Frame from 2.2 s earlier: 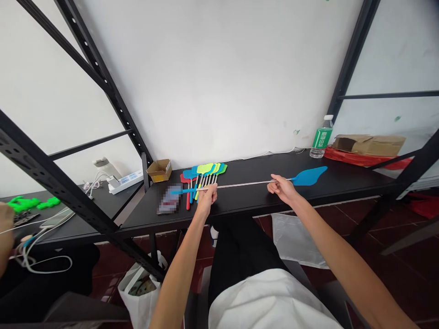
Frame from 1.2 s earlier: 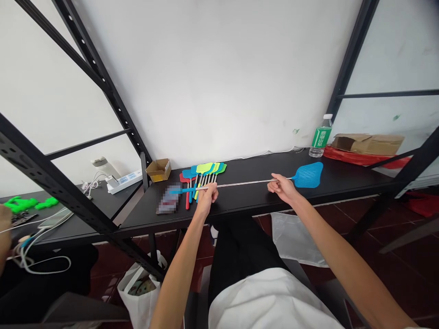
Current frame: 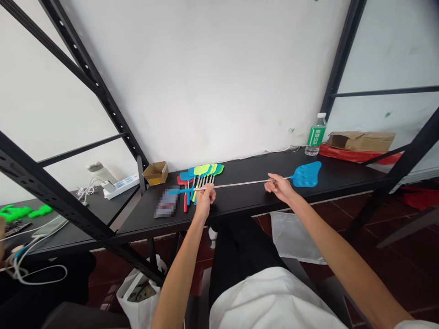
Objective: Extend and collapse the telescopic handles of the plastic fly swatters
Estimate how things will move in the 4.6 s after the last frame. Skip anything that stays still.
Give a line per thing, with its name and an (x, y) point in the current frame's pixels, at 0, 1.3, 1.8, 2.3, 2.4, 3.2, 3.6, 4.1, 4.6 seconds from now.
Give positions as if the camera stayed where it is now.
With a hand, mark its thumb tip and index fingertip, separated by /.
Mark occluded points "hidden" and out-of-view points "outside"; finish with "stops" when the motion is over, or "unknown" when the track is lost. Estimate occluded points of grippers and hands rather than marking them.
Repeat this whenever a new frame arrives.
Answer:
left hand: (214, 184)/(211, 196) (212, 184)/(211, 194) (207, 182)/(204, 198) (211, 184)/(210, 189) (211, 184)/(210, 190) (208, 184)/(205, 199) (217, 190)/(212, 205) (208, 184)/(203, 201) (205, 184)/(201, 200)

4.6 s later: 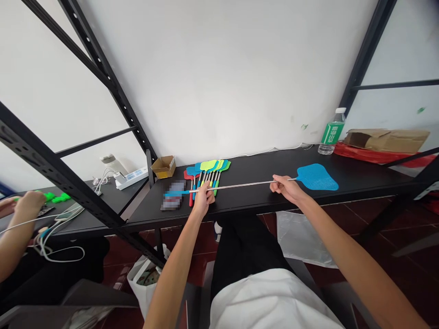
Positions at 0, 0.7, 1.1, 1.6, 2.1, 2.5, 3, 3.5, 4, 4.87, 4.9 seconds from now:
left hand: (211, 180)/(206, 196) (211, 182)/(207, 195) (214, 183)/(212, 191) (212, 181)/(211, 194) (215, 183)/(213, 190) (211, 181)/(212, 190) (217, 185)/(212, 195) (215, 183)/(212, 196) (212, 183)/(206, 195) (217, 184)/(216, 189) (217, 184)/(216, 188)
right hand: (273, 175)/(276, 189) (276, 172)/(277, 181) (277, 171)/(277, 179) (275, 172)/(275, 180) (276, 171)/(276, 179) (277, 169)/(285, 184) (279, 168)/(285, 183) (276, 170)/(284, 185) (273, 173)/(279, 188) (279, 169)/(282, 181) (278, 169)/(281, 181)

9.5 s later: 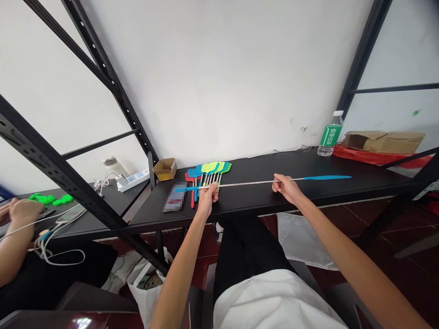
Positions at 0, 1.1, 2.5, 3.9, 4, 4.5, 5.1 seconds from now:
right hand: (273, 174)/(277, 183) (273, 174)/(283, 187) (278, 170)/(281, 184) (276, 172)/(284, 185) (276, 172)/(285, 185) (274, 174)/(284, 188) (276, 173)/(278, 180)

